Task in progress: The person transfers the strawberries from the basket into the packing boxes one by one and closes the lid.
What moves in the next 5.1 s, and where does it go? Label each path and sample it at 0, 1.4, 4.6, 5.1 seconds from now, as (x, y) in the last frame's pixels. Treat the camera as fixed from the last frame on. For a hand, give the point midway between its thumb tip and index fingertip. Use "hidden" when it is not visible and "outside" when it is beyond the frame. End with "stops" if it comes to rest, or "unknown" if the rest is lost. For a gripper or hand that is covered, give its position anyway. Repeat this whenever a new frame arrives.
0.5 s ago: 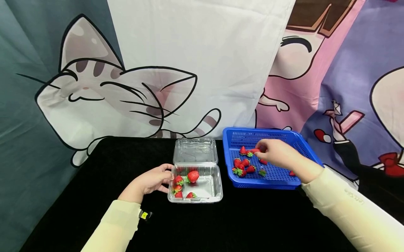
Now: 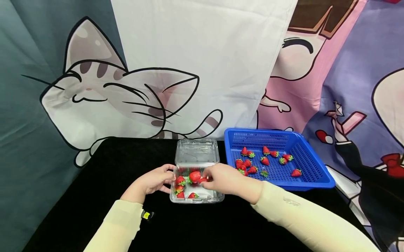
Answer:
red strawberry: (203, 181) (187, 189) stops
right hand: (203, 185) (187, 180) unknown

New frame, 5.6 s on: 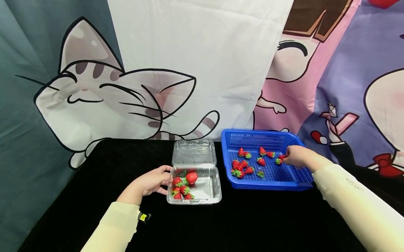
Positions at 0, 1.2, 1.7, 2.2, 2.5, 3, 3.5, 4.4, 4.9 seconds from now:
red strawberry: hidden (203, 182) (193, 186) (192, 189) stops

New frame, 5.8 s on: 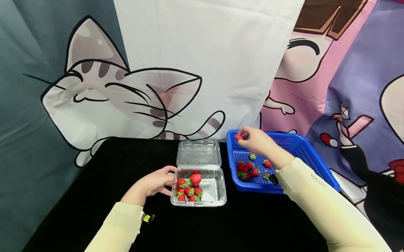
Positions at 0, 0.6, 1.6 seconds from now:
red strawberry: (239, 137) (207, 190) (202, 198)
right hand: (238, 141) (207, 191) (202, 200)

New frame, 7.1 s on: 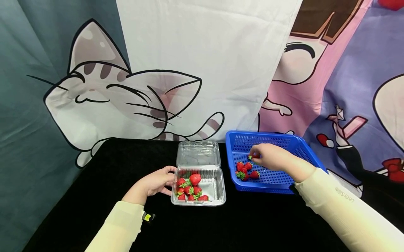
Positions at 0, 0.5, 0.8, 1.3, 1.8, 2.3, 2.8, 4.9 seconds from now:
red strawberry: (255, 153) (218, 182) (214, 189) (210, 194) stops
right hand: (251, 162) (217, 187) (211, 194) (208, 196) (208, 197) (206, 187) (218, 159) (256, 175)

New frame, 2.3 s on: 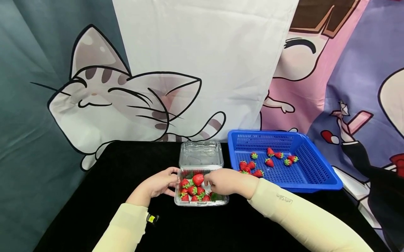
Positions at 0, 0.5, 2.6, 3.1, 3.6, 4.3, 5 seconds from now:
red strawberry: (258, 174) (258, 174) (258, 174) (256, 171) (254, 169) (244, 151) (213, 184)
right hand: (208, 187) (220, 159) (259, 174) unknown

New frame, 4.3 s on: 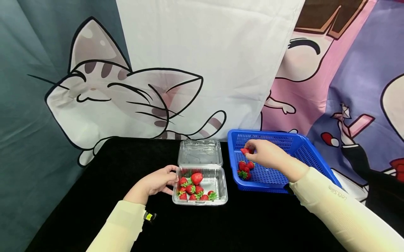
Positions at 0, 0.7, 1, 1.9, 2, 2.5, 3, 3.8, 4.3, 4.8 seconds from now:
red strawberry: (245, 151) (212, 184) (211, 187) stops
right hand: (244, 155) (213, 188) (213, 190) (208, 191) (207, 189) (212, 168) (237, 143) (251, 150) (251, 155) (253, 157)

